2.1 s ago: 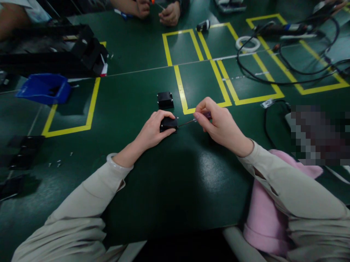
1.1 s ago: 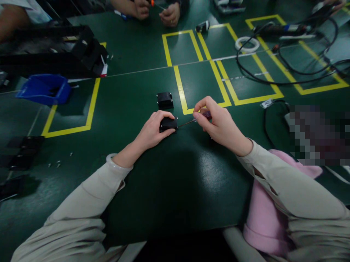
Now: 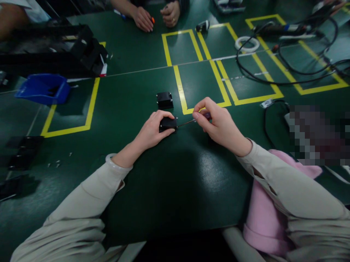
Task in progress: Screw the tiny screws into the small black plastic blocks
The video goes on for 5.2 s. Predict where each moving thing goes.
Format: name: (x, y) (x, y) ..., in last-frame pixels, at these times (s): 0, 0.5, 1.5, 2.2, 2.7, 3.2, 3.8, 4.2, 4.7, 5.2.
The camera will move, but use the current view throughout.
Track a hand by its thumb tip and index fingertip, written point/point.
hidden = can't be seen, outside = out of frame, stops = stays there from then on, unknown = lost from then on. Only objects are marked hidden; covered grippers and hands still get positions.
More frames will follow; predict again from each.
small screwdriver with purple handle: (196, 119) (196, 120) (196, 119) (197, 119) (197, 120) (186, 116) (184, 116) (185, 116) stops
right hand: (194, 116)/(196, 117) (194, 115)/(197, 117) (194, 117)/(198, 117) (193, 114)/(198, 117) (196, 116)/(196, 111) (181, 115)/(184, 115) (179, 114)/(181, 112) (179, 113)/(181, 112) stops

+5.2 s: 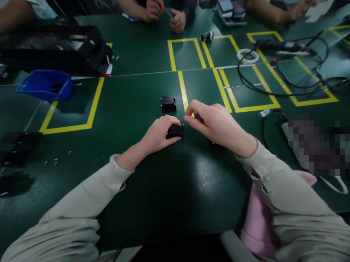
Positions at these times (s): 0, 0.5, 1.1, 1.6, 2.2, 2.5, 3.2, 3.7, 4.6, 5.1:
small screwdriver with purple handle: (192, 120) (195, 122) (195, 123) (194, 123) (198, 122) (206, 118) (198, 113) (198, 112) (203, 106) (201, 110)
left hand: (180, 137)/(180, 126) (182, 136)/(183, 132) (182, 134)/(181, 131) (183, 133)/(182, 129) (183, 133)/(180, 132) (178, 136)/(175, 136) (61, 155)/(58, 154) (66, 156)/(66, 152) (74, 153)/(71, 149) (171, 137)/(172, 118)
right hand: (188, 117)/(186, 116) (192, 122)/(184, 114) (192, 125)/(187, 120) (190, 125)/(188, 121) (194, 123)/(191, 120) (204, 115)/(198, 113) (195, 114)/(191, 112) (195, 114)/(192, 112) (199, 107)/(196, 105) (196, 103)/(195, 106)

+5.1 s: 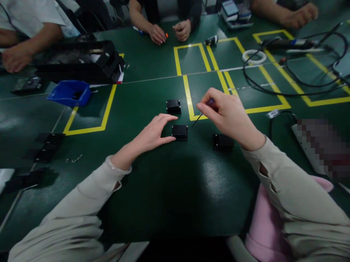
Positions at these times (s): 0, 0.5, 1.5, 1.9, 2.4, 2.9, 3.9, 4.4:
small screwdriver with purple handle: (203, 112) (199, 115) (198, 117) (197, 119) (197, 119) (199, 118) (206, 119) (206, 119)
left hand: (175, 138)/(177, 120) (184, 140)/(185, 129) (186, 141)/(186, 130) (183, 141)/(186, 126) (183, 140)/(186, 129) (182, 139)/(187, 129) (179, 135)/(184, 128) (181, 135)/(185, 127)
right hand: (198, 106)/(197, 108) (193, 109)/(196, 112) (192, 111)/(195, 114) (191, 113)/(196, 114) (193, 113)/(195, 113) (195, 112)/(197, 115) (206, 115)/(210, 118) (207, 114)/(211, 119)

